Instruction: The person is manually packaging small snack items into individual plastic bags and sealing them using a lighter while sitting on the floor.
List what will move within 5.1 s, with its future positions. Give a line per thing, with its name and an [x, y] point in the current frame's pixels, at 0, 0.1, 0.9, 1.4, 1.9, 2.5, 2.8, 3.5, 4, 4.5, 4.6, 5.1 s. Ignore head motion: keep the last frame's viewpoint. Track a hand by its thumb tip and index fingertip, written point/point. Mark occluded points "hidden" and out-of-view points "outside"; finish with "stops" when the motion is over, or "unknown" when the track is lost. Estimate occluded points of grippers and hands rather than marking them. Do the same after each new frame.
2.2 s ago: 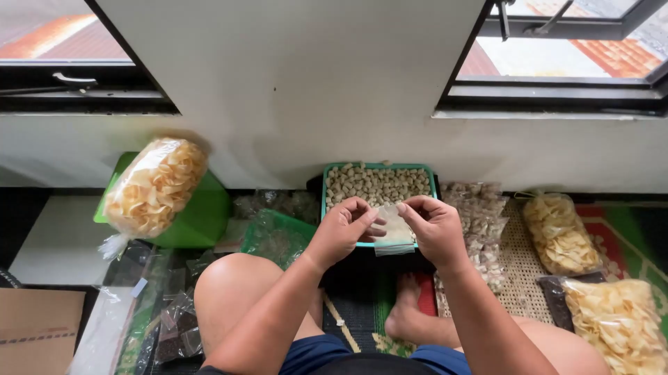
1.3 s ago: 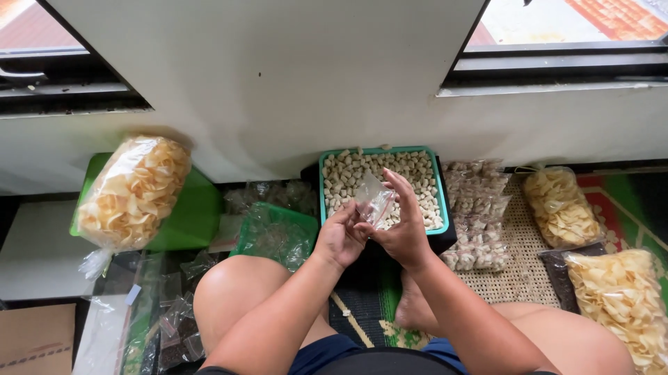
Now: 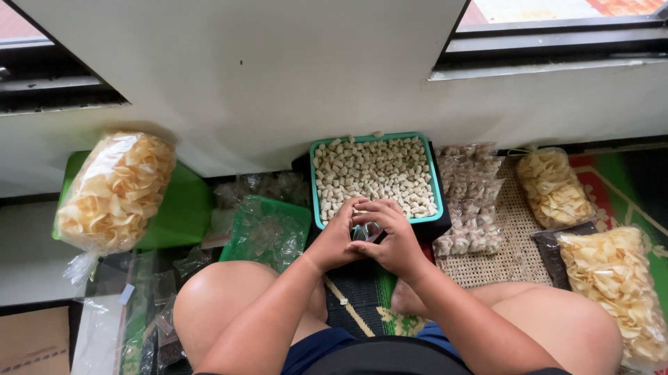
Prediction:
small clear plastic bag: [365, 231] [363, 231] [363, 241] [355, 237] [306, 179] [345, 152] [356, 159] [352, 168] [312, 155] [316, 158] [314, 159] [320, 163]
small pale snack piece: hidden hidden hidden hidden hidden [377, 173] [374, 152] hidden hidden hidden hidden hidden
left hand: [379, 251]/[371, 198] [379, 250]/[369, 202] [373, 249]/[364, 236] [364, 238]/[359, 240] [325, 172]/[321, 175] [362, 158]/[354, 153] [370, 165]/[362, 160] [361, 172]/[352, 174] [324, 155]/[316, 158] [331, 162]/[317, 164] [327, 160]/[315, 164] [335, 162]/[323, 171]
right hand: [346, 244]/[353, 219] [345, 250]/[350, 217] [374, 256]/[363, 244] [376, 250]/[355, 239] [355, 204]/[361, 203] [376, 173]/[378, 170] [375, 154]/[380, 147] [353, 174]/[351, 182] [343, 193]/[342, 187] [333, 201]/[332, 197] [335, 199]/[335, 195] [349, 166]/[352, 162]

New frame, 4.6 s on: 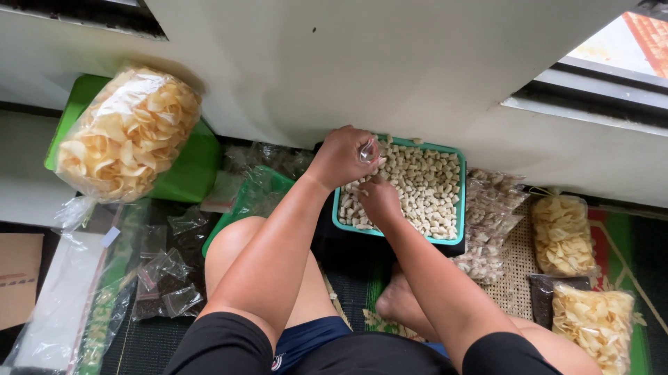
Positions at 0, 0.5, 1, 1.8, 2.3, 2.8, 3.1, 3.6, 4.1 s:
small clear plastic bag: [366, 152] [373, 159] [387, 181] [364, 163] [361, 161] [362, 162] [368, 164] [382, 182] [376, 177]
small pale snack piece: hidden hidden hidden hidden hidden [388, 183] [393, 169] hidden hidden
left hand: [380, 157]/[366, 159] [390, 163]/[374, 168] [394, 190]/[383, 183] [374, 165]/[363, 170] [374, 164]/[363, 167] [375, 166]/[363, 170] [377, 170]/[367, 172] [392, 185]/[375, 188] [384, 180]/[369, 187]
right hand: [360, 192]/[360, 188] [398, 168]/[402, 164] [390, 179]/[389, 177] [386, 164]/[383, 159] [372, 201]/[373, 193] [388, 189]/[388, 185] [395, 177]/[400, 171] [385, 180]/[384, 183] [373, 182]/[372, 187]

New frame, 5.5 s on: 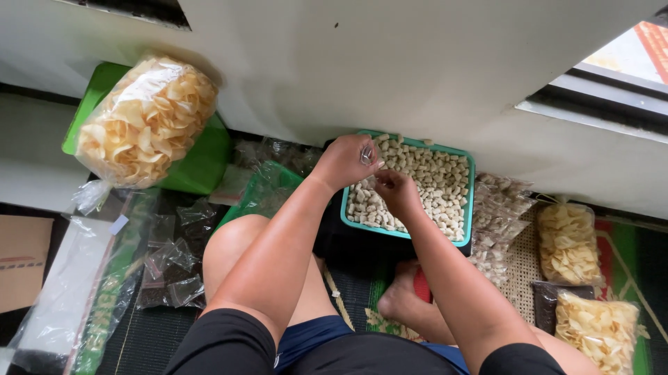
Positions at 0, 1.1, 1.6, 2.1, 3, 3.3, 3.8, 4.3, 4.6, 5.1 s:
small clear plastic bag: [366, 155] [388, 178] [371, 165] [368, 164] [392, 170] [400, 183] [395, 194] [394, 182] [390, 177] [368, 166]
left hand: [378, 160]/[368, 162] [400, 181]/[388, 179] [383, 166]/[372, 169] [380, 166]/[368, 167] [407, 175]/[393, 178] [409, 193]/[398, 182] [406, 216]/[415, 187] [404, 192]/[400, 185] [397, 184]/[395, 176] [379, 177]/[375, 167]
right hand: [373, 185]/[375, 176] [388, 181]/[391, 175] [399, 163]/[394, 156] [380, 204]/[385, 197] [414, 174]/[420, 171] [405, 176]/[408, 175] [396, 185]/[401, 186] [401, 186]/[396, 181] [399, 174]/[396, 170] [379, 202]/[375, 191]

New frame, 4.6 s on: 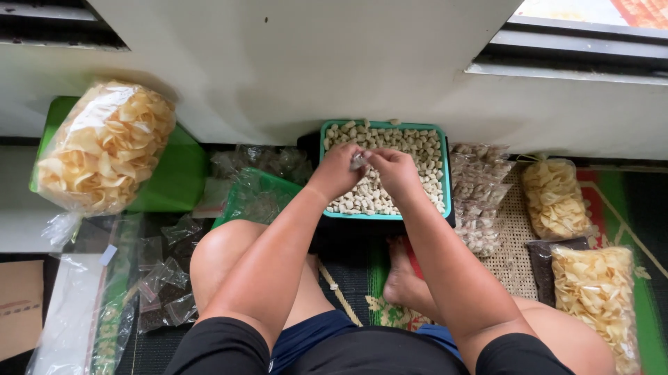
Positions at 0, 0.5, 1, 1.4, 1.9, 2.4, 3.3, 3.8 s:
small clear plastic bag: [358, 161] [334, 155] [337, 159] [355, 170] [356, 175] [340, 165] [340, 163] [349, 170]
left hand: [366, 168]/[363, 160] [347, 163]/[341, 154] [350, 162]/[348, 155] [366, 179]/[357, 169] [362, 179]/[354, 176] [348, 165]/[345, 166] [351, 169]/[349, 162] [358, 175]/[353, 172]
right hand: [366, 157]/[363, 154] [357, 188]/[352, 179] [366, 164]/[372, 160] [364, 172]/[368, 166] [353, 176]/[355, 172] [363, 152]/[363, 152] [364, 182]/[368, 181] [360, 168]/[366, 162]

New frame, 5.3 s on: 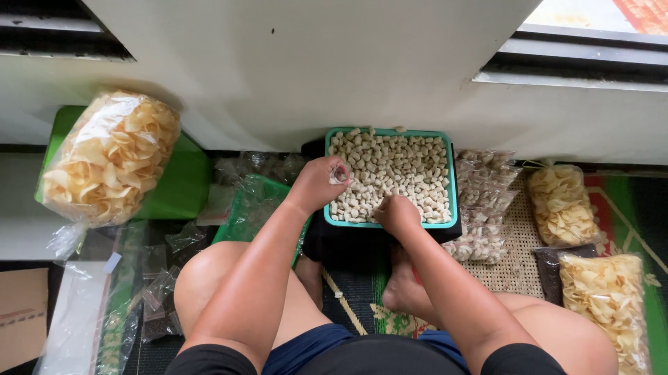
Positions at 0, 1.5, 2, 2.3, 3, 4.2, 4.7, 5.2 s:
small clear plastic bag: [338, 174] [358, 182] [348, 181] [346, 182] [355, 188] [368, 191] [386, 193] [404, 226]
left hand: [348, 186]/[345, 179] [366, 187]/[365, 189] [360, 188]/[358, 185] [360, 192]/[358, 184] [363, 193]/[360, 189] [375, 179]/[376, 174] [398, 176]/[394, 178] [399, 209]/[393, 213]
right hand: [375, 215]/[380, 211] [359, 180]/[357, 179] [370, 211]/[374, 203] [374, 208]/[375, 203] [363, 189]/[367, 180] [372, 180]/[375, 174] [391, 175]/[392, 176] [411, 211]/[411, 208]

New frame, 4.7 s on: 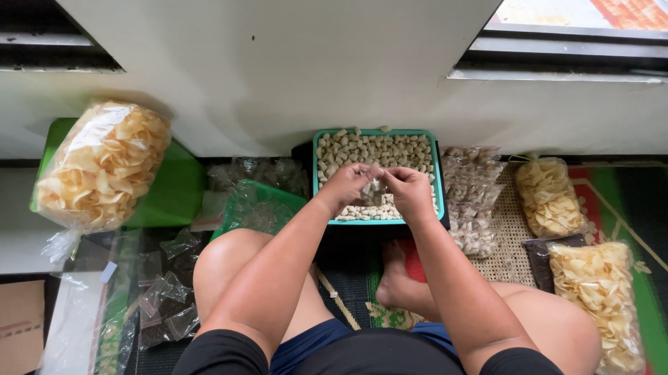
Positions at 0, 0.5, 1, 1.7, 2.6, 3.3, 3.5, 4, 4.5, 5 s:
small clear plastic bag: [373, 189] [393, 221] [474, 218] [448, 200] hidden hidden hidden hidden hidden hidden
small clear plastic bag: hidden hidden hidden hidden hidden hidden hidden hidden [266, 234] [294, 201]
left hand: [383, 171]/[380, 173] [387, 204]/[382, 209] [390, 191]/[385, 190] [379, 185]/[378, 183] [421, 248]/[404, 243] [248, 291]/[243, 294] [258, 271]/[254, 271] [281, 238]/[284, 240] [261, 231]/[261, 229] [272, 198]/[273, 201]
right hand: [377, 171]/[378, 172] [399, 206]/[399, 203] [482, 211]/[483, 211] [450, 196]/[446, 193] [393, 207]/[390, 198] [406, 198]/[407, 191] [401, 198]/[402, 191] [398, 199]/[399, 192] [404, 191]/[404, 184] [388, 205]/[382, 170]

